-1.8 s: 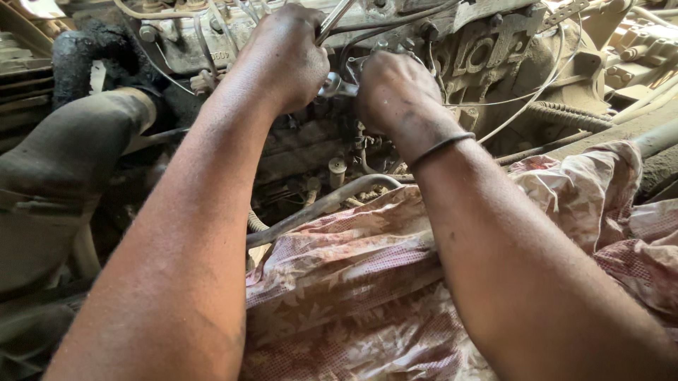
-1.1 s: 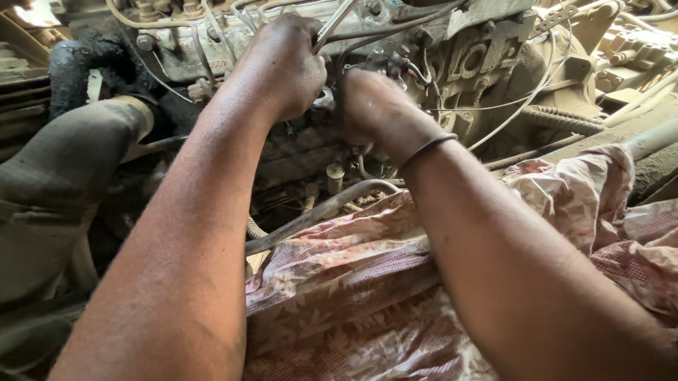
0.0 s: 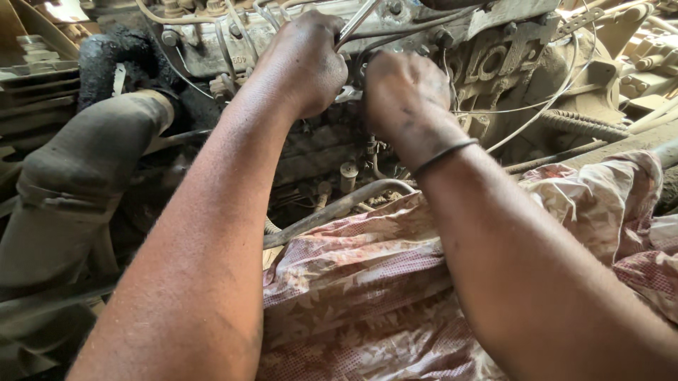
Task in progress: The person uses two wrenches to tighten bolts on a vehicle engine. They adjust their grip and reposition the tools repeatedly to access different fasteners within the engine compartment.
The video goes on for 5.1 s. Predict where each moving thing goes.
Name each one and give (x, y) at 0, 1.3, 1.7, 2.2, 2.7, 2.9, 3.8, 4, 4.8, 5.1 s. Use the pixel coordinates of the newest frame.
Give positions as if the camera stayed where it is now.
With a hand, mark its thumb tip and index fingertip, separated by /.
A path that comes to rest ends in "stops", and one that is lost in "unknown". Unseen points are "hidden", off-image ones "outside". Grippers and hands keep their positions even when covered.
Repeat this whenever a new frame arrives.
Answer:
silver double open-ended wrench: (355, 95) (357, 94) (335, 102) (352, 93) (342, 88) (376, 146) (357, 77) (385, 32) (420, 20) (358, 114)
long steel wrench: (356, 21) (357, 13) (355, 15) (355, 14) (349, 12) (352, 13) (345, 22) (337, 27) (352, 23) (351, 28)
left hand: (324, 58)/(348, 42) (327, 57)/(343, 38) (323, 58)/(346, 35) (322, 59)/(345, 37) (323, 59)/(339, 46) (321, 58)/(341, 43) (328, 58)/(327, 61) (319, 52)/(322, 31) (320, 66)/(321, 64) (319, 66)/(318, 53)
right hand: (385, 105)/(392, 95) (386, 104)/(391, 100) (336, 114)/(341, 109) (369, 107)/(387, 100) (331, 91)/(326, 99) (346, 110)/(346, 118) (370, 83)/(385, 87) (385, 73)/(400, 76) (406, 35)/(399, 47) (374, 116)/(379, 113)

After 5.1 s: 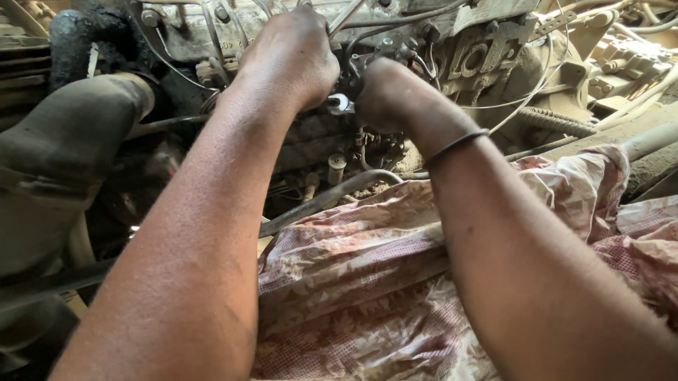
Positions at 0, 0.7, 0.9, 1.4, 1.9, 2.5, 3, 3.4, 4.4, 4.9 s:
silver double open-ended wrench: (349, 106) (342, 77) (338, 83) (355, 83) (343, 77) (345, 77) (346, 76) (341, 80) (362, 82) (342, 80)
left hand: (311, 54)/(309, 40) (312, 58)/(309, 46) (314, 55)/(312, 45) (314, 54)/(313, 51) (316, 59)/(312, 53) (321, 53)/(315, 59) (321, 52)/(315, 54) (318, 54)/(315, 52) (328, 49)/(320, 51) (324, 51)/(318, 53)
right hand: (365, 109)/(369, 106) (375, 88)/(367, 76) (364, 95)/(366, 84) (384, 103)/(386, 96) (369, 76)/(367, 72) (329, 130)/(324, 120) (375, 85)/(377, 73) (366, 82)/(367, 72) (379, 91)/(372, 83) (373, 71)/(381, 68)

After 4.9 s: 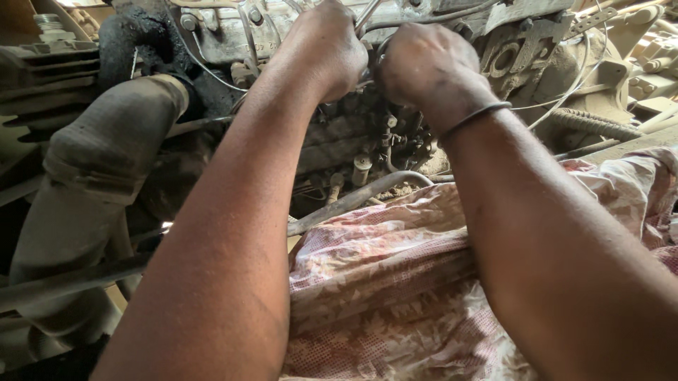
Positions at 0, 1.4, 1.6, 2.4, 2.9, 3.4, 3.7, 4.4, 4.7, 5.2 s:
silver double open-ended wrench: (370, 77) (375, 89) (379, 89) (394, 75) (401, 132) (395, 77) (387, 71) (385, 89) (397, 76) (373, 73)
right hand: (400, 68)/(408, 65) (402, 96)/(405, 89) (397, 106)/(410, 95) (432, 76)/(436, 67) (354, 121)/(359, 117) (437, 76)/(442, 65) (424, 73)/(427, 65) (392, 115)/(403, 115) (412, 91)/(412, 88) (379, 65)/(413, 61)

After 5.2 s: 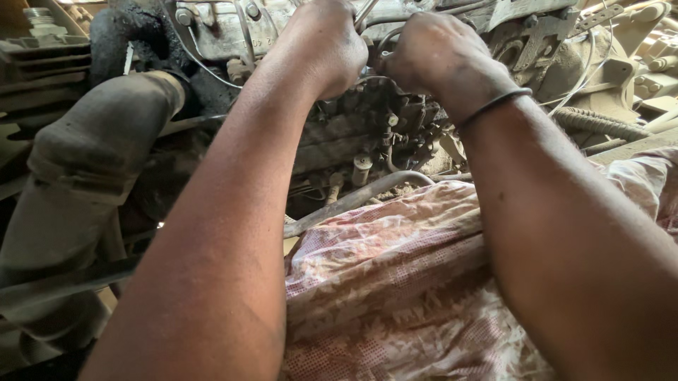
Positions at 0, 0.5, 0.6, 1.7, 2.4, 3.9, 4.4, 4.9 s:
silver double open-ended wrench: (373, 72) (372, 78) (373, 85) (400, 138) (381, 70) (386, 76) (379, 69) (377, 153)
left hand: (347, 47)/(345, 57) (353, 48)/(348, 56) (350, 47)/(348, 52) (355, 45)/(349, 48) (352, 51)/(347, 53) (353, 50)/(348, 56) (352, 48)/(347, 55) (361, 41)/(358, 50)
right hand: (379, 64)/(413, 59) (386, 68)/(412, 59) (379, 94)/(408, 88) (372, 108)/(370, 100) (411, 76)/(417, 62) (415, 86)/(421, 78) (412, 78)/(415, 67) (368, 117)/(366, 99)

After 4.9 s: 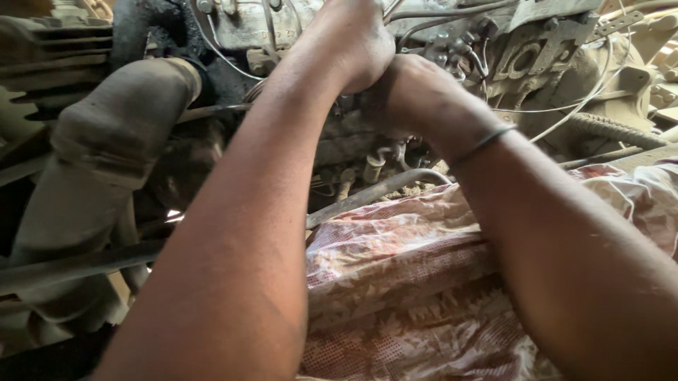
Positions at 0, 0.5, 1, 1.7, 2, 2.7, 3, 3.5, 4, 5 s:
silver double open-ended wrench: (390, 146) (387, 85) (379, 82) (365, 131) (367, 91) (364, 86) (354, 98) (355, 130) (328, 157) (327, 150)
long steel wrench: (392, 10) (394, 6) hidden hidden hidden hidden (198, 13) stops
right hand: (383, 110)/(382, 91) (404, 88)/(409, 79) (379, 105)/(389, 95) (347, 119)/(364, 121) (363, 115)/(383, 125) (373, 101)/(391, 94) (362, 118)/(381, 112) (349, 104)/(352, 116) (331, 142)/(338, 151) (327, 119)/(331, 143)

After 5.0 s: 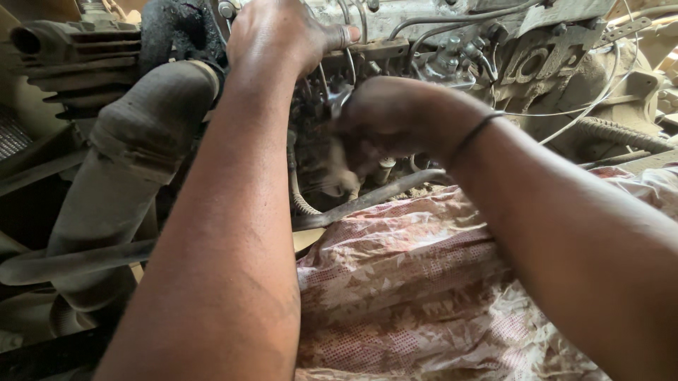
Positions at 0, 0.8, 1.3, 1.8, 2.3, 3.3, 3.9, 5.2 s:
silver double open-ended wrench: (337, 150) (378, 120) (371, 133) (387, 113) (358, 165) hidden hidden hidden
long steel wrench: (219, 21) (220, 30) (218, 36) (216, 33) (218, 36) (223, 34) (226, 43) (228, 43)
left hand: (356, 35)/(301, 2) (354, 37)/(302, 12) (350, 34)/(300, 26) (351, 36)/(304, 19) (354, 38)/(304, 18) (353, 19)/(300, 12) (352, 28)/(311, 25) (347, 30)/(311, 28)
right hand: (338, 120)/(342, 143) (362, 100)/(365, 118) (357, 110)/(363, 119) (368, 97)/(366, 107) (343, 144)/(353, 155) (345, 83)/(346, 82) (371, 64)/(352, 71) (369, 66)/(358, 75)

